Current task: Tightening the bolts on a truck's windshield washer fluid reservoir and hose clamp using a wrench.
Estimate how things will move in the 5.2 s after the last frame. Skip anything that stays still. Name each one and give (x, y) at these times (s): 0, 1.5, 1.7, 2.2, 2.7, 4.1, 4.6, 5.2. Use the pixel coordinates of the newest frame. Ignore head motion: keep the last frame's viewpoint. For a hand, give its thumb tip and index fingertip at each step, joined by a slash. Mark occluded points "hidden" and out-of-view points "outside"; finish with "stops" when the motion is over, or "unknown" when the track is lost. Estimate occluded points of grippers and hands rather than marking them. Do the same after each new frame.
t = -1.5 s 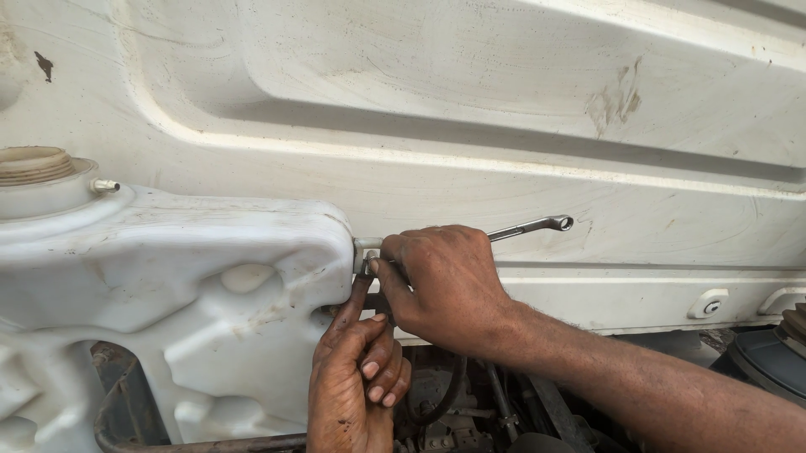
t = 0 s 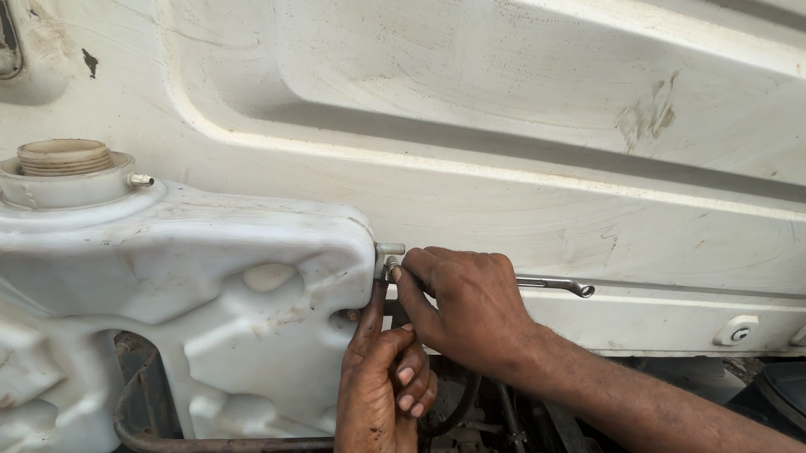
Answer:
silver ring wrench: (516, 281) (470, 185) (473, 190) (473, 192) (484, 207) (508, 242) (508, 246) (516, 243)
left hand: (403, 330)/(388, 290) (399, 329)/(394, 288) (401, 331)/(394, 291) (411, 335)/(399, 292) (413, 341)/(401, 289) (396, 338)/(403, 286) stops
right hand: (400, 278)/(420, 294) (416, 286)/(430, 274) (414, 272)/(432, 280) (401, 279)/(423, 282) (401, 278)/(424, 288) (398, 274)/(418, 289) (399, 275)/(418, 284) (404, 278)/(426, 284)

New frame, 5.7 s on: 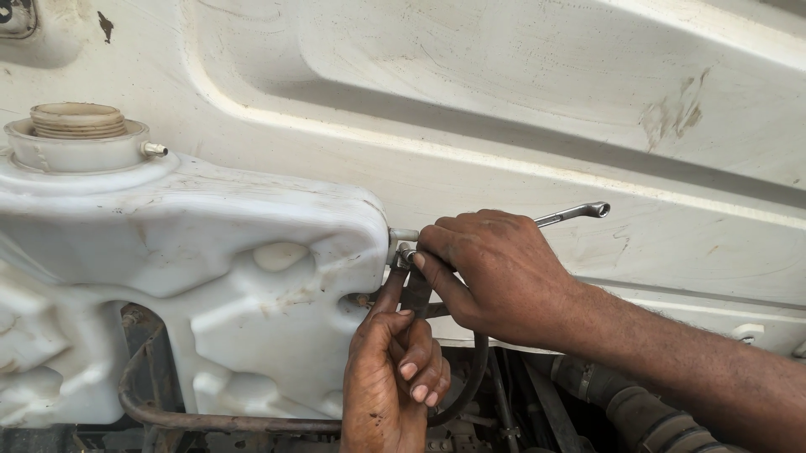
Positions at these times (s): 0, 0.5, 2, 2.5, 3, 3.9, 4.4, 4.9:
silver ring wrench: (536, 223) (489, 171) (519, 178) (523, 189) (531, 208) (533, 224) (533, 233) (538, 226)
right hand: (420, 265)/(437, 268) (428, 269)/(436, 255) (421, 257)/(448, 262) (416, 259)/(434, 260) (416, 261)/(430, 257) (415, 256)/(423, 255) stops

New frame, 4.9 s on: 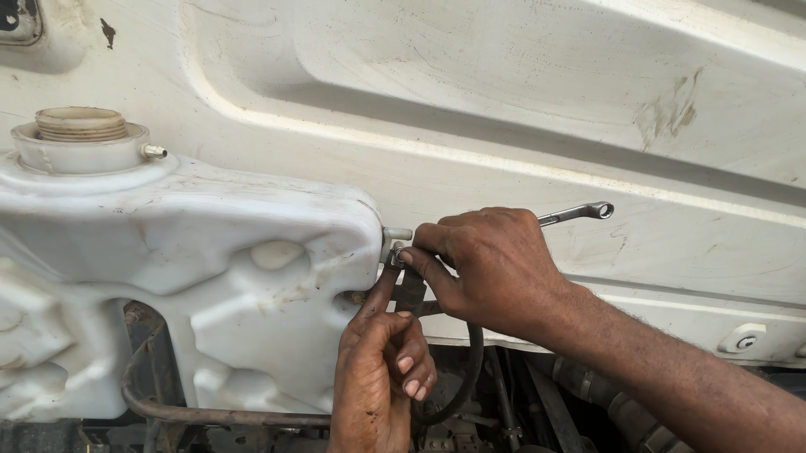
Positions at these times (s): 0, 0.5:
silver ring wrench: (540, 221) (556, 217)

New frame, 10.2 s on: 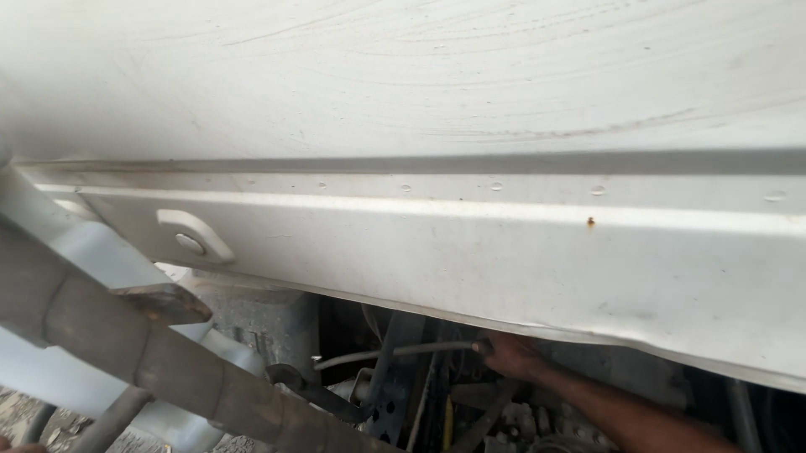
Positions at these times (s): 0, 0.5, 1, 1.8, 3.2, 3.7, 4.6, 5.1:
silver ring wrench: hidden hidden hidden (527, 397) hidden outside hidden hidden
thin grey rubber hose with metal clamp: (409, 350) (479, 350) (530, 391) (582, 376) outside hidden hidden hidden
right hand: (474, 348)/(481, 340) (544, 366)/(551, 359) (667, 394)/(666, 381) (707, 388)/(698, 373) (509, 389)/(486, 414) unknown

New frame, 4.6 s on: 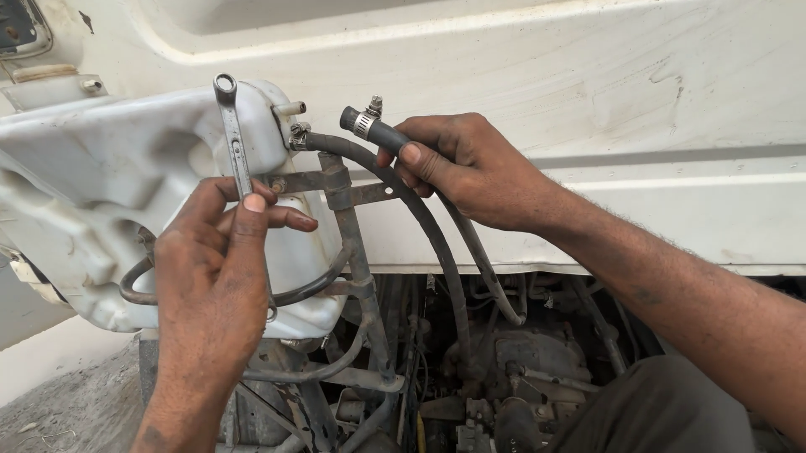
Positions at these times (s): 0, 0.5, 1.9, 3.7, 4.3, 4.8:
silver ring wrench: (244, 189) (249, 220) (280, 238) (301, 197) (298, 199) (295, 203)
thin grey rubber hose with metal clamp: (469, 235) (459, 236) (446, 243) hidden hidden (426, 96)
left hand: (258, 195)/(276, 196) (260, 229)/(277, 231) (293, 244)/(293, 251) (306, 224)/(310, 221) stops
right hand: (399, 152)/(393, 172) (399, 153)/(389, 174) (412, 178)/(394, 187) unknown

